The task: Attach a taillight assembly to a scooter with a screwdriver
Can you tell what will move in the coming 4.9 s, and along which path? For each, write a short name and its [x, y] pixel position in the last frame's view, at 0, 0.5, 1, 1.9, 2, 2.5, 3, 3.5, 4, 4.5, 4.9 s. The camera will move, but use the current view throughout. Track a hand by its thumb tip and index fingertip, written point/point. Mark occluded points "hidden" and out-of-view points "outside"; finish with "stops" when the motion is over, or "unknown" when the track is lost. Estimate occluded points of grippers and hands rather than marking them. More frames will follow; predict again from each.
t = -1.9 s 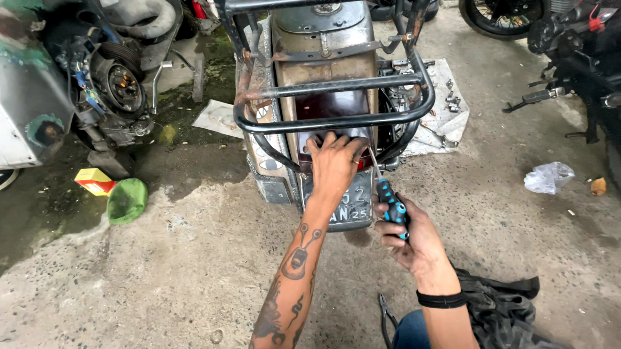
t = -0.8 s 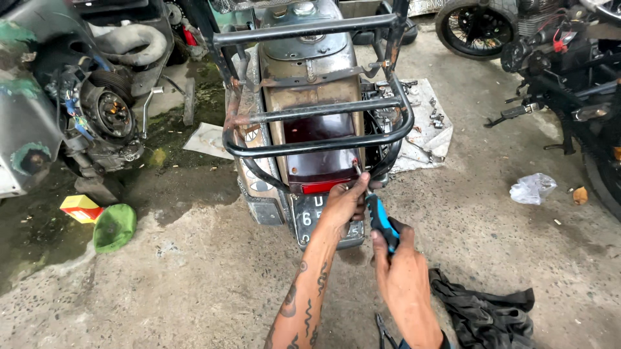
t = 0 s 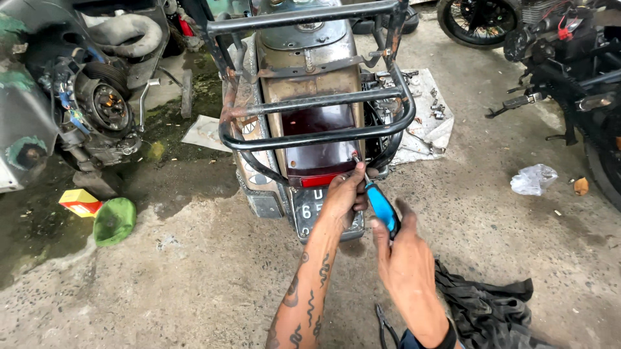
right hand: [378, 223]/[400, 204] [375, 224]/[395, 219] [381, 228]/[399, 204] [377, 226]/[398, 207] [379, 222]/[398, 211] [374, 224]/[394, 214] [377, 219]/[394, 205] [376, 224]/[391, 211] [370, 224]/[388, 200] [385, 220]/[388, 229] [371, 223]/[393, 209]

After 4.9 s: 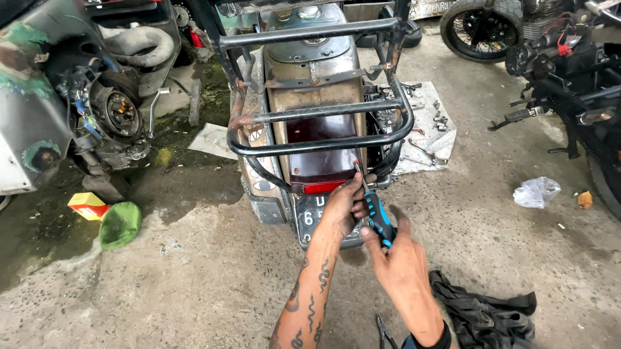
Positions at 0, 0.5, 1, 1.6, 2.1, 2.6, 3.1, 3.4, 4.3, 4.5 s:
blue and black screwdriver: [375, 209] [372, 207] [361, 225] [344, 235] [362, 226] [320, 254] [317, 253] [311, 250] [298, 226] [299, 223]
left hand: [361, 172]/[377, 176] [360, 175]/[377, 178] [343, 178]/[350, 193] [331, 218]/[349, 231] [338, 229]/[350, 230] [276, 209]/[292, 204] [282, 208]/[296, 208] [290, 200]/[306, 199] [289, 175]/[306, 181] [289, 171]/[308, 182]
right hand: [370, 228]/[392, 216] [376, 220]/[381, 220] [373, 236]/[359, 249] [334, 251]/[337, 248] [342, 239]/[343, 235] [325, 267]/[323, 257] [321, 265]/[319, 259] [316, 261]/[315, 264] [301, 229]/[295, 237] [301, 224]/[296, 233]

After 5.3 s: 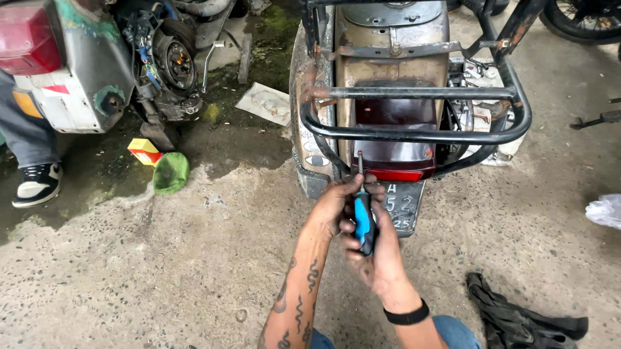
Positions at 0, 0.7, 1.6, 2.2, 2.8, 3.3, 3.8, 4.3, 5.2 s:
left hand: [362, 176]/[376, 178] [370, 181]/[376, 193] [364, 191]/[363, 199] [374, 199]/[374, 214] [366, 195]/[376, 205] [367, 196]/[373, 199] [365, 193]/[371, 205] [363, 189]/[368, 190] [361, 189]/[372, 194]
right hand: [375, 204]/[349, 212] [358, 240]/[369, 238] [374, 234]/[369, 228] [364, 234]/[359, 237] [381, 225]/[360, 227] [381, 219]/[351, 226] [363, 215]/[350, 227] [365, 212]/[349, 224] [365, 210]/[344, 216]

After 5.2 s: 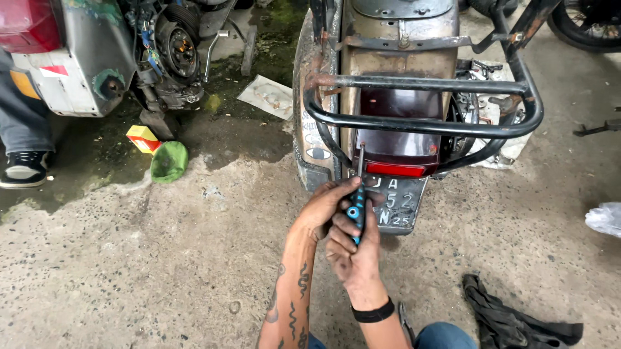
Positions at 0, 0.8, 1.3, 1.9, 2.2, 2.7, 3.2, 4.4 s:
blue and black screwdriver: [358, 198] [352, 197] [347, 186] [354, 186] [353, 191] [359, 192] stops
left hand: [364, 180]/[375, 186] [360, 178]/[361, 189] [357, 188]/[350, 189] [361, 199]/[361, 205] [366, 203]/[342, 203] [374, 208]/[352, 204] [373, 215]/[353, 206] [366, 206]/[351, 195]
right hand: [367, 202]/[345, 208] [363, 197]/[343, 206] [377, 190]/[365, 211] [364, 160]/[351, 179] [363, 162]/[357, 183] stops

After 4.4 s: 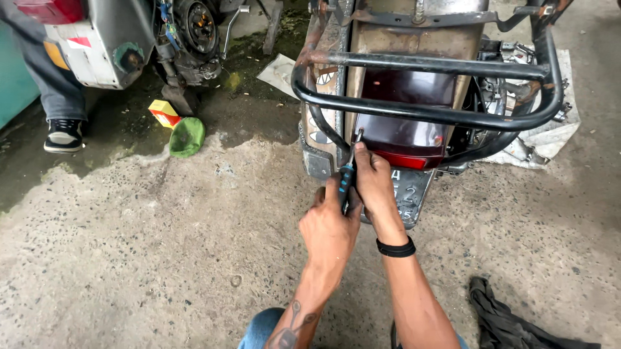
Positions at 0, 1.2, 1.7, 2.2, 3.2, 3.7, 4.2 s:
blue and black screwdriver: [346, 176] [349, 174] [347, 180] [432, 209] [434, 189] stops
left hand: [352, 194]/[339, 181] [359, 192]/[344, 173] [352, 195]/[341, 184] [434, 217]/[425, 213] [451, 224]/[431, 198] [448, 225]/[428, 197] [439, 201]/[426, 194]
right hand: [357, 143]/[347, 169] [358, 140]/[342, 159] [353, 148]/[343, 167] [436, 170]/[439, 203] [438, 155]/[421, 178] [445, 157]/[422, 176] [446, 154]/[423, 169]

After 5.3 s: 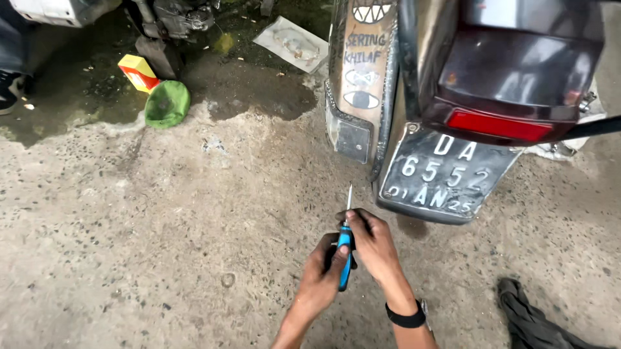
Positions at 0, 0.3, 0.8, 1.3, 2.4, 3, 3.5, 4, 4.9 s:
blue and black screwdriver: [345, 242] [340, 208] [341, 197] [341, 194] [329, 195] [335, 198] [342, 199] [337, 199] [331, 201]
left hand: [349, 247]/[353, 242] [341, 217]/[344, 218] [339, 205]/[343, 205] [344, 211]/[326, 199] [313, 206]/[326, 228] [332, 224]/[316, 220] [327, 213]/[345, 228] [318, 212]/[330, 230] [333, 219]/[318, 204]
right hand: [349, 211]/[338, 218] [346, 188]/[335, 196] [350, 174]/[341, 181] [351, 168]/[340, 176] [344, 166]/[341, 175] [350, 168]/[341, 171] [353, 165]/[343, 169] [352, 164]/[343, 165] [346, 164]/[338, 171]

